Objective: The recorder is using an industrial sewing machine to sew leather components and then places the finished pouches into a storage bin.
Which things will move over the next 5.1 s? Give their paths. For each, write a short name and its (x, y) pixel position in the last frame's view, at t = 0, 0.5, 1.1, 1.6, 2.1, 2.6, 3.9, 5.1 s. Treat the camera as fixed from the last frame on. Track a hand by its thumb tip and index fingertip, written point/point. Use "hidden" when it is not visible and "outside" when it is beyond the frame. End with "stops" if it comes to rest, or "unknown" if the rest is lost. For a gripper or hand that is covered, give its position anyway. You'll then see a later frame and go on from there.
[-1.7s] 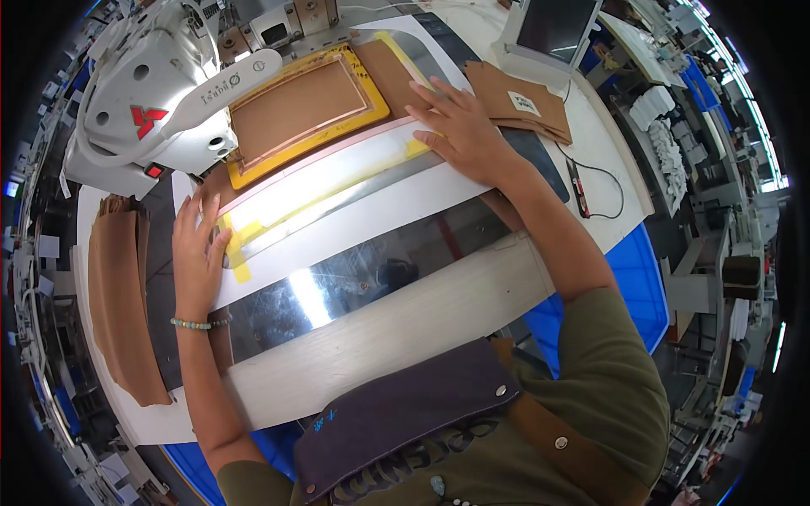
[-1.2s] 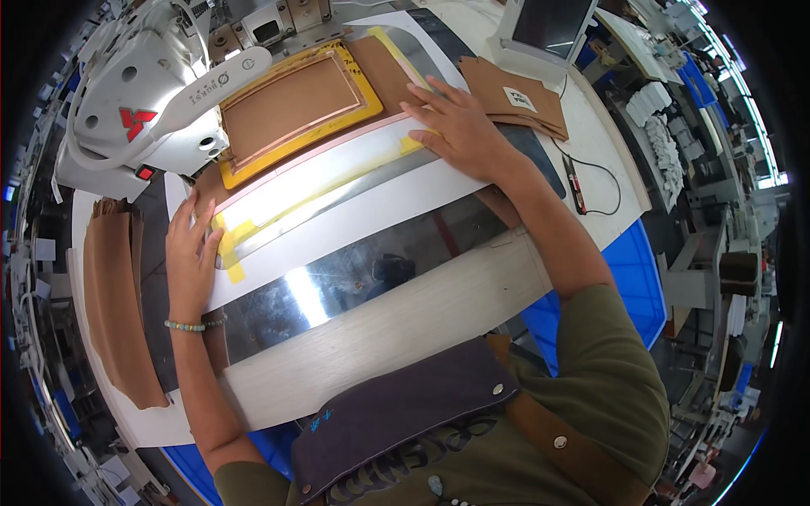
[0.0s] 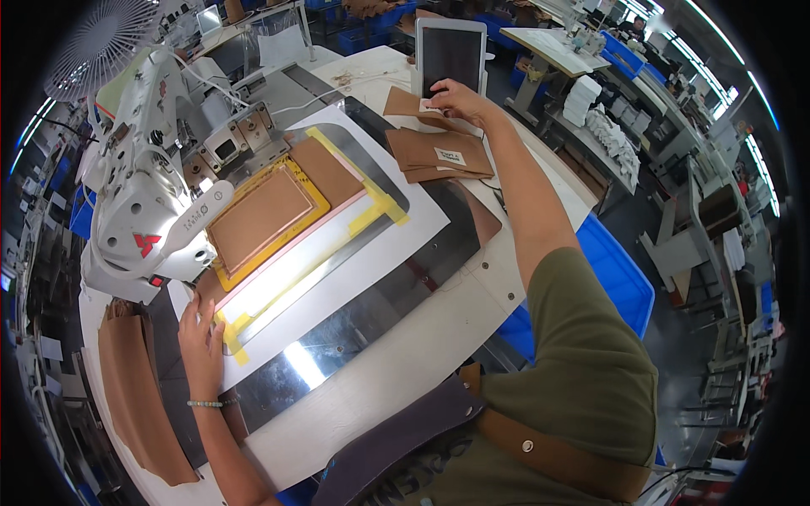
brown pocket piece with white label: (428, 109) (291, 158) (250, 228) (253, 227) (253, 217) (251, 218) (258, 206) (284, 259)
left hand: (217, 326)/(209, 303) (206, 321)/(195, 297) (197, 294)/(195, 277) (217, 262)/(220, 243) (219, 258)/(217, 236) (214, 255)/(215, 237) (202, 269)/(201, 249) (229, 325)/(232, 311)
right hand: (423, 101)/(429, 91) (294, 149)/(288, 147) (253, 218)/(246, 224) (252, 218)/(243, 224) (251, 242)/(233, 253) (249, 246)/(231, 267) (244, 251)/(232, 266) (263, 245)/(248, 253)

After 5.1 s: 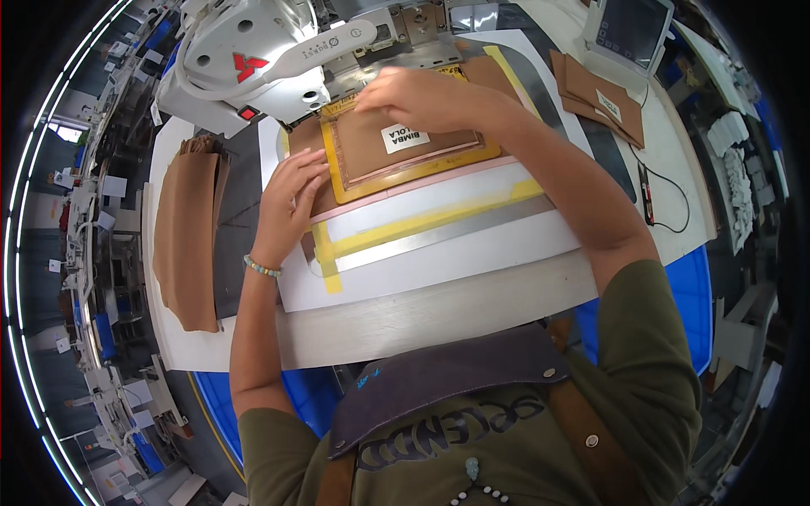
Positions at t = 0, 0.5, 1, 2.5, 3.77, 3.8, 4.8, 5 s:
brown pocket piece with white label: (402, 132) (400, 133) (397, 131) (383, 137) (283, 174) (282, 175) (258, 183) (257, 179)
left hand: (315, 181)/(325, 167) (367, 156)/(365, 127) (368, 158)/(359, 128) (373, 159)/(360, 128) (360, 164)/(354, 131) (359, 164)/(352, 132) (335, 200)/(345, 172) (329, 193)/(342, 167)
right hand: (384, 109)/(363, 113) (469, 120)/(454, 110) (464, 118)/(454, 106) (458, 113)/(441, 97) (375, 145)/(366, 127) (374, 146)/(365, 127) (365, 164)/(338, 149) (379, 193)/(356, 176)

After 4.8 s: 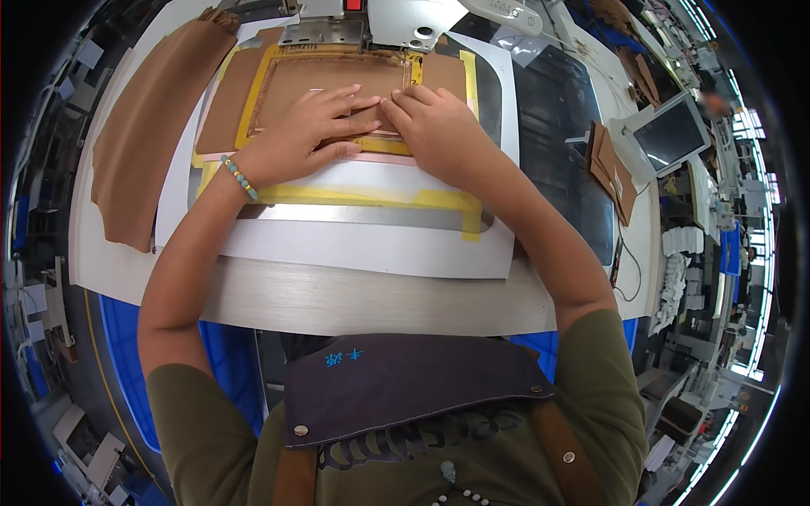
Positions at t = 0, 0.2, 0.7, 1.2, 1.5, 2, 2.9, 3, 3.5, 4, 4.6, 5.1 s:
large brown fabric panel: (323, 83) (323, 83) (323, 83) (323, 83) (323, 83) (323, 83) (323, 83) (323, 83) (439, 68) (430, 64) (217, 162) (221, 223)
brown pocket piece with white label: (323, 83) (328, 78) (331, 73) (328, 58) (326, 42) (366, 42) (366, 42) (366, 42) (366, 42) (482, 56) (216, 178) (221, 236)
left hand: (352, 148)/(374, 125) (351, 138)/(376, 118) (359, 147)/(382, 122) (365, 117)/(385, 98) (374, 98)/(387, 82) (359, 90)/(360, 78) (320, 180)/(373, 173) (300, 95)/(321, 75) (321, 59)/(319, 50) (332, 39)/(332, 33) (142, 228)/(134, 211) (162, 323)/(154, 312)
right hand: (402, 127)/(383, 98) (404, 161)/(387, 133) (414, 154)/(389, 129) (480, 120)/(467, 100) (472, 126)/(461, 109) (467, 127)/(457, 116) (455, 134)/(441, 124) (453, 133)/(440, 123) (443, 139)/(434, 127) (442, 143)/(431, 129) (463, 133)/(447, 122) (470, 128)/(456, 122)

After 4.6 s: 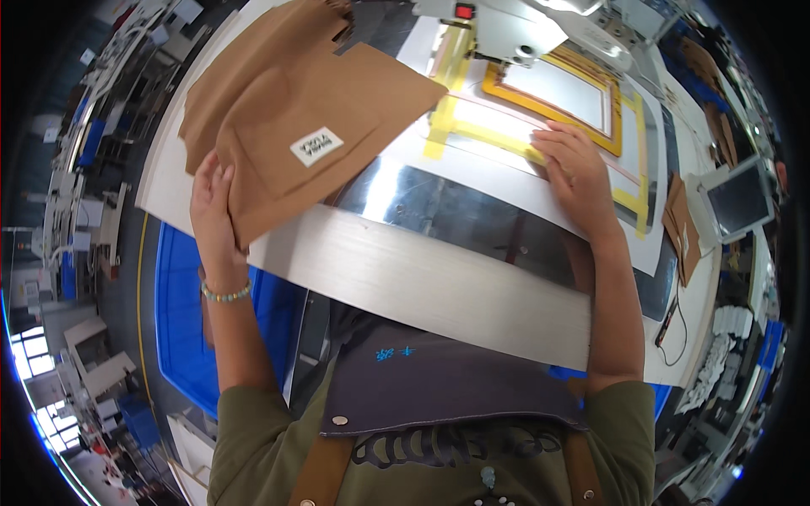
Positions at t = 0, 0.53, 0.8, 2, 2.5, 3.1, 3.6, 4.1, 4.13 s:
large brown fabric panel: (316, 129) (305, 187) (249, 230) (197, 293) (235, 289) (235, 270) hidden hidden hidden
brown pocket piece with white label: (315, 142) (303, 199) (254, 243) (211, 290) (235, 303) hidden hidden hidden hidden
white paper strip: hidden hidden hidden hidden hidden hidden (533, 142) (508, 132) (507, 132)
left hand: (228, 169)/(223, 153) (220, 263)/(214, 251) (168, 290)/(153, 280) (160, 346)/(146, 337) (228, 316)/(201, 311) (212, 267)/(212, 231) outside (504, 148)/(507, 121) (503, 147)/(504, 121)
right hand: (552, 157)/(539, 143) (559, 154)/(547, 145) (561, 152)/(549, 142) (565, 150)/(546, 135) (563, 152)/(546, 135) (586, 127)/(578, 106) (584, 188)/(577, 157) (529, 160)/(519, 145) (532, 159)/(520, 142)

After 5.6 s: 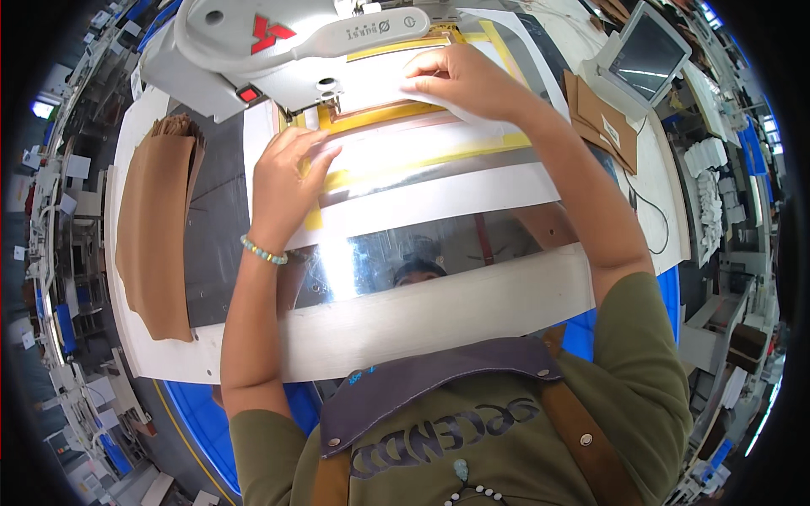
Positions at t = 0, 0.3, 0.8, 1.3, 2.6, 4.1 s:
white paper strip: (445, 105) (407, 88) (386, 85) (398, 90) stops
left hand: (336, 151)/(326, 135) (324, 164)/(315, 137) (334, 169)/(318, 136) (333, 168)/(318, 130) (332, 161)/(318, 132) (190, 211)/(187, 209)
right hand: (410, 92)/(407, 91) (395, 92)/(416, 94) (355, 112)/(376, 112) (442, 75)/(444, 74) (467, 84)/(468, 91) (434, 101)/(421, 100)

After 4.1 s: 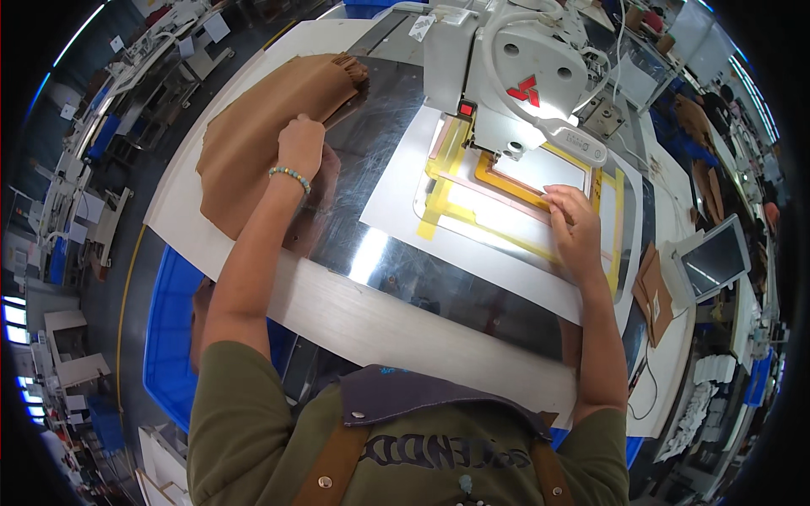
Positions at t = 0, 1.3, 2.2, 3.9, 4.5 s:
large brown fabric panel: (262, 133) (366, 153) (539, 171) (539, 172) (552, 181)
left hand: (309, 141)/(307, 137) (260, 216)/(265, 205) (415, 160)/(433, 149) (432, 191)/(440, 163) (420, 178)/(432, 154)
right hand: (557, 207)/(548, 200) (453, 205)/(453, 202) (591, 249)/(589, 249) (595, 269)/(604, 247) (640, 265)/(650, 249)

